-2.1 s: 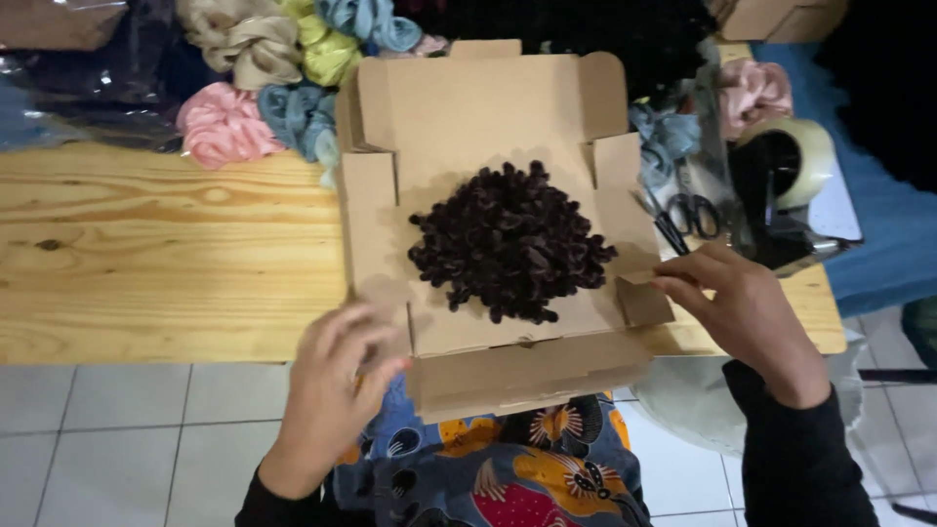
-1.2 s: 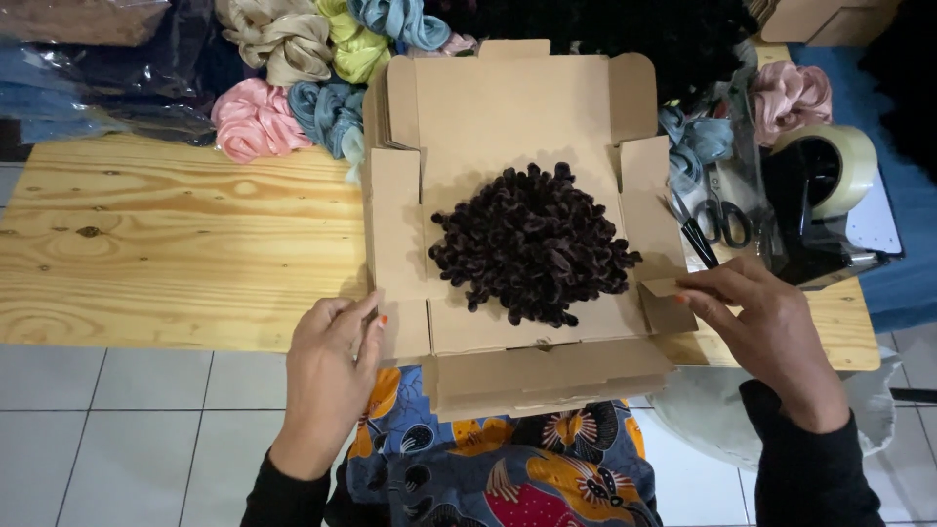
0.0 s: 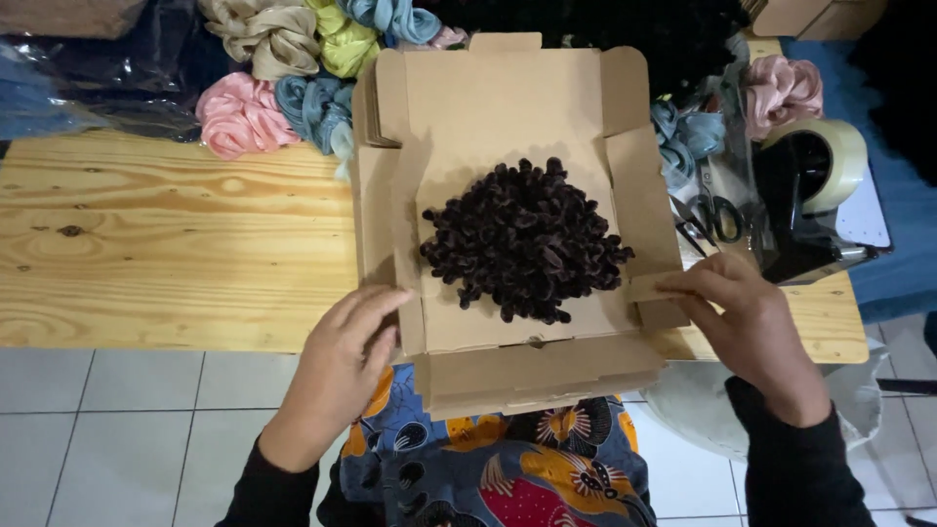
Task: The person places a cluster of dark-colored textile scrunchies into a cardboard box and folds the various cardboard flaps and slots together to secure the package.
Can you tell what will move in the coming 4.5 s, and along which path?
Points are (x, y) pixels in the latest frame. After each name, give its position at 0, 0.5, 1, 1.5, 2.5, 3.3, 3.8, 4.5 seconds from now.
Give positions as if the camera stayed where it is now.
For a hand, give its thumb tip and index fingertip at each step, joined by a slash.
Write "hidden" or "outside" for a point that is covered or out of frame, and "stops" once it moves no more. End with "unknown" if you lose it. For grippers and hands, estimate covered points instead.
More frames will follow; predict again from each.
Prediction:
left hand: (388, 330)/(411, 293) (421, 323)/(445, 311) (462, 315)/(491, 312) (438, 324)/(490, 287) (417, 296)/(426, 310) (397, 301)/(400, 301) (386, 335)/(411, 332) (398, 337)/(417, 320)
right hand: (673, 296)/(662, 283) (630, 295)/(623, 291) (623, 295)/(622, 292) (625, 288)/(619, 288) (624, 282)/(621, 279) (618, 273)/(623, 274) (618, 280)/(621, 280) (621, 285)/(622, 282)

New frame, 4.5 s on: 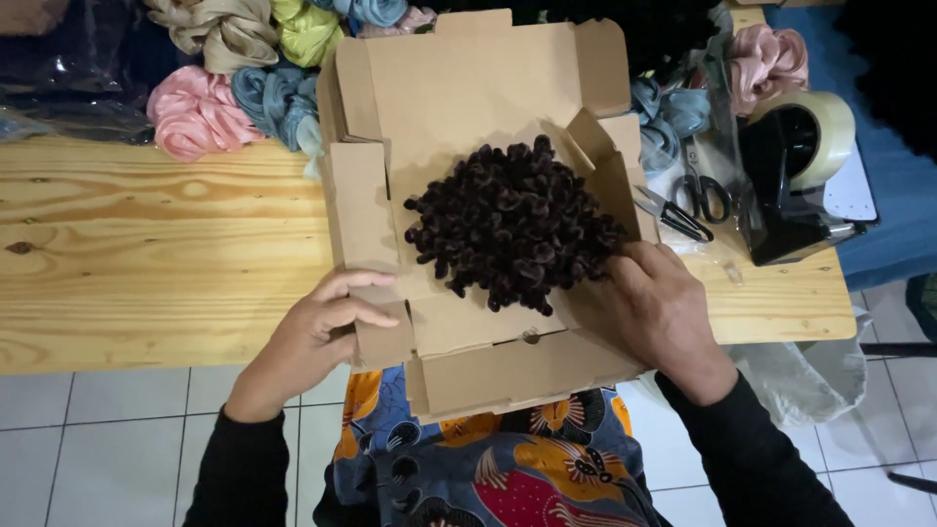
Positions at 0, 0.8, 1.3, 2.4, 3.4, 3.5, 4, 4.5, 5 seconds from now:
dark fuzzy scrunchie cluster: (511, 224) (511, 224) (511, 224) (511, 224) (511, 224) (511, 224) (503, 184) (494, 176) (494, 176)
left hand: (377, 341)/(396, 322) (444, 445)/(425, 315) (428, 359)/(425, 322) (460, 349)/(424, 354) (460, 340)/(406, 309) (459, 333)/(415, 299) (450, 339)/(401, 332) (451, 335)/(397, 339) (448, 340)/(400, 328)
right hand: (605, 275)/(606, 271) (612, 380)/(588, 287) (613, 313)/(591, 299) (575, 274)/(560, 261) (629, 265)/(625, 266) (625, 255)/(626, 266) (598, 219)/(553, 194) (691, 311)/(661, 259) (641, 297)/(624, 262)

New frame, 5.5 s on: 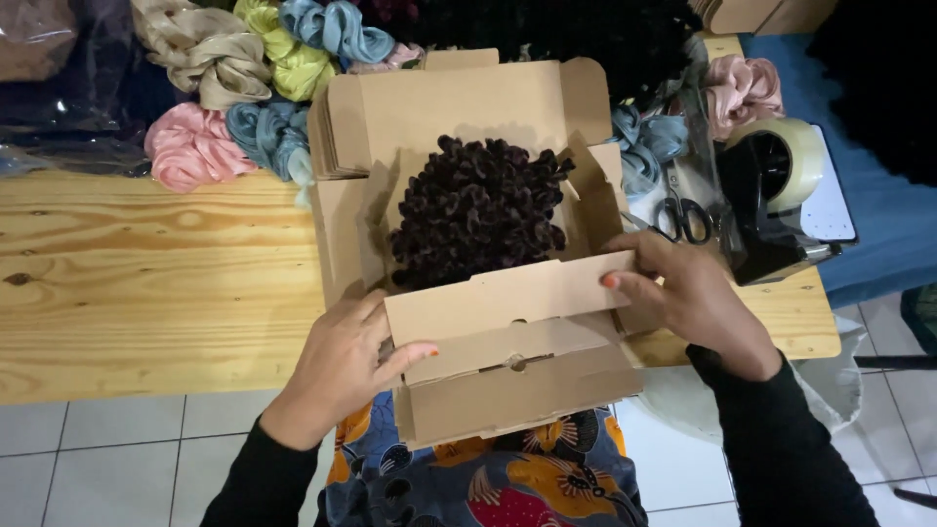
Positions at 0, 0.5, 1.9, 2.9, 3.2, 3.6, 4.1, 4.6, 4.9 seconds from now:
dark fuzzy scrunchie cluster: (479, 215) (479, 215) (479, 215) (479, 215) (479, 215) (479, 215) (445, 223) (465, 297) (472, 300)
left hand: (441, 343)/(398, 334) (423, 357)/(419, 308) (459, 328)/(470, 296) (439, 324)/(477, 291) (467, 340)/(476, 298) (467, 332)/(444, 326) (432, 336)/(400, 334) (431, 376)/(392, 389) (439, 341)/(420, 262)
right hand: (607, 280)/(603, 245) (602, 289)/(589, 276) (547, 357)/(542, 278) (612, 345)/(590, 272) (573, 332)/(565, 270) (584, 325)/(573, 300) (471, 260)/(457, 182) (490, 360)/(474, 285) (492, 358)/(474, 291)

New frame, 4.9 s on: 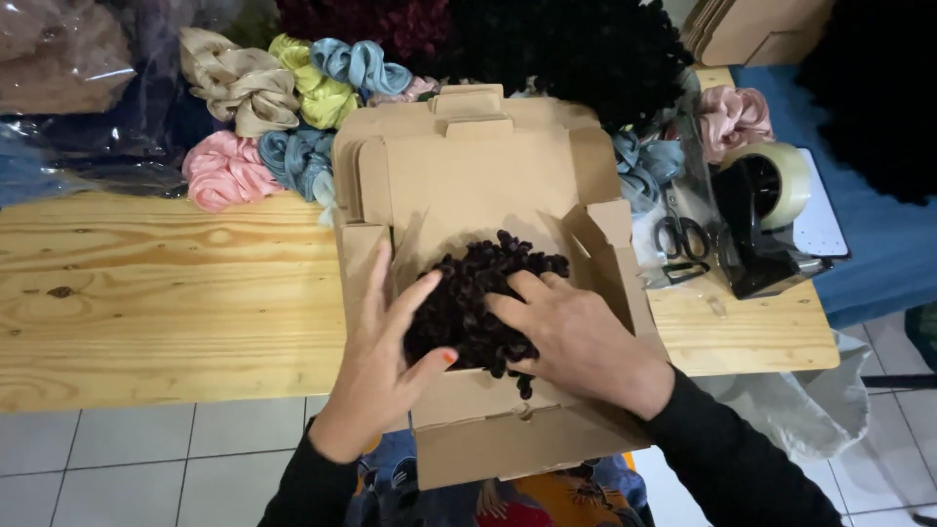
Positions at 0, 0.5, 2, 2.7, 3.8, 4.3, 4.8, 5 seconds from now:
dark fuzzy scrunchie cluster: (489, 307) (503, 304) (496, 289) (500, 293) (503, 295) stops
left hand: (457, 347)/(440, 274) (470, 342)/(459, 319) (510, 358)/(466, 309) (532, 330)/(512, 239) (512, 331)/(484, 226) (508, 331)/(511, 273) stops
right hand: (504, 366)/(488, 302) (579, 277)/(568, 215) (500, 332)/(498, 226) (526, 331)/(519, 272) (524, 303)/(516, 254) (569, 233)/(573, 200) (599, 155)/(602, 136) (610, 177)/(626, 132)

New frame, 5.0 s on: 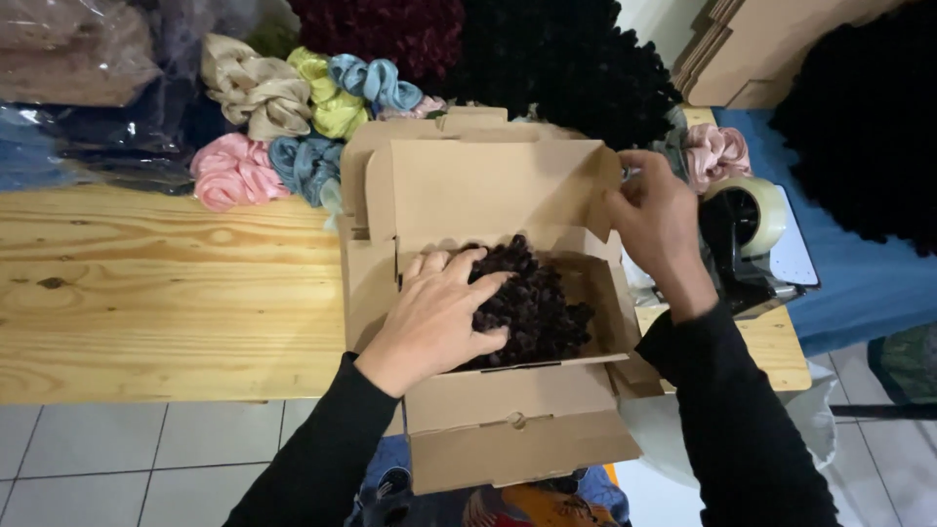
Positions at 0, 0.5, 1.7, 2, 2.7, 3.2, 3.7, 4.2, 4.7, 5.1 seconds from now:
brown cardboard mailer box: (508, 302) (509, 303) (498, 309) (500, 312) (512, 316) (507, 314) (502, 315) (519, 321) (526, 318) (529, 318)
dark fuzzy scrunchie cluster: (509, 305) (509, 307) (486, 338) (477, 360) stops
left hand: (504, 332)/(502, 282) (505, 334)/(505, 275) (463, 350)/(465, 313) (449, 375)/(442, 336) (437, 401)/(413, 368) (432, 397)/(410, 366) (437, 390)/(376, 304) (444, 371)/(438, 304) (451, 364)/(442, 300) (444, 350)/(436, 305)
right hand: (605, 198)/(620, 158) (632, 288)/(650, 217) (503, 360)/(508, 298) (417, 305)/(368, 294) (404, 264)/(404, 269) (405, 254)/(401, 259) (415, 328)/(386, 297) (531, 364)/(528, 332) (484, 426)/(489, 347) (466, 444)/(459, 358)

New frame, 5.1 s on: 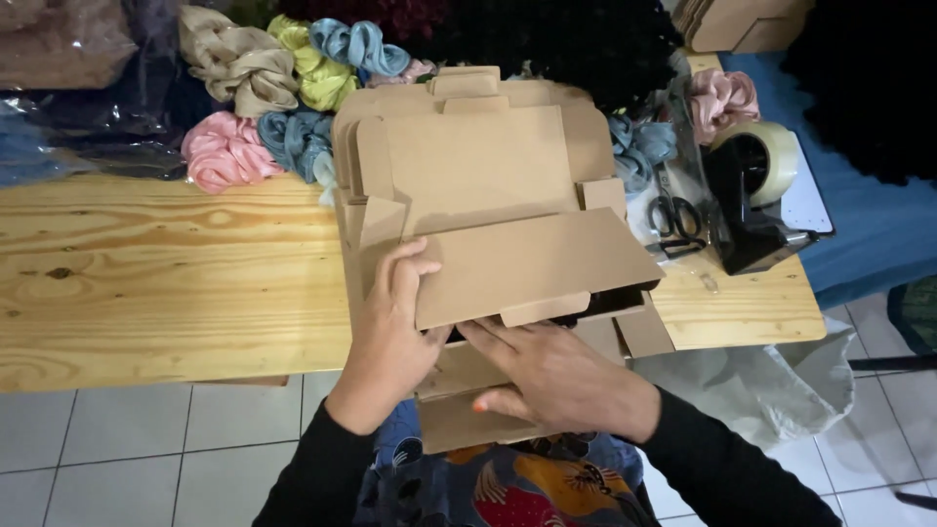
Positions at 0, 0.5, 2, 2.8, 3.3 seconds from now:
left hand: (445, 315)/(434, 270) (443, 319)/(435, 267) (438, 341)/(442, 272) (465, 342)/(486, 297) (466, 335)/(394, 247)
right hand: (471, 405)/(461, 322) (581, 359)/(579, 332) (563, 318)/(547, 309) (537, 375)/(522, 297) (608, 288)/(622, 242)

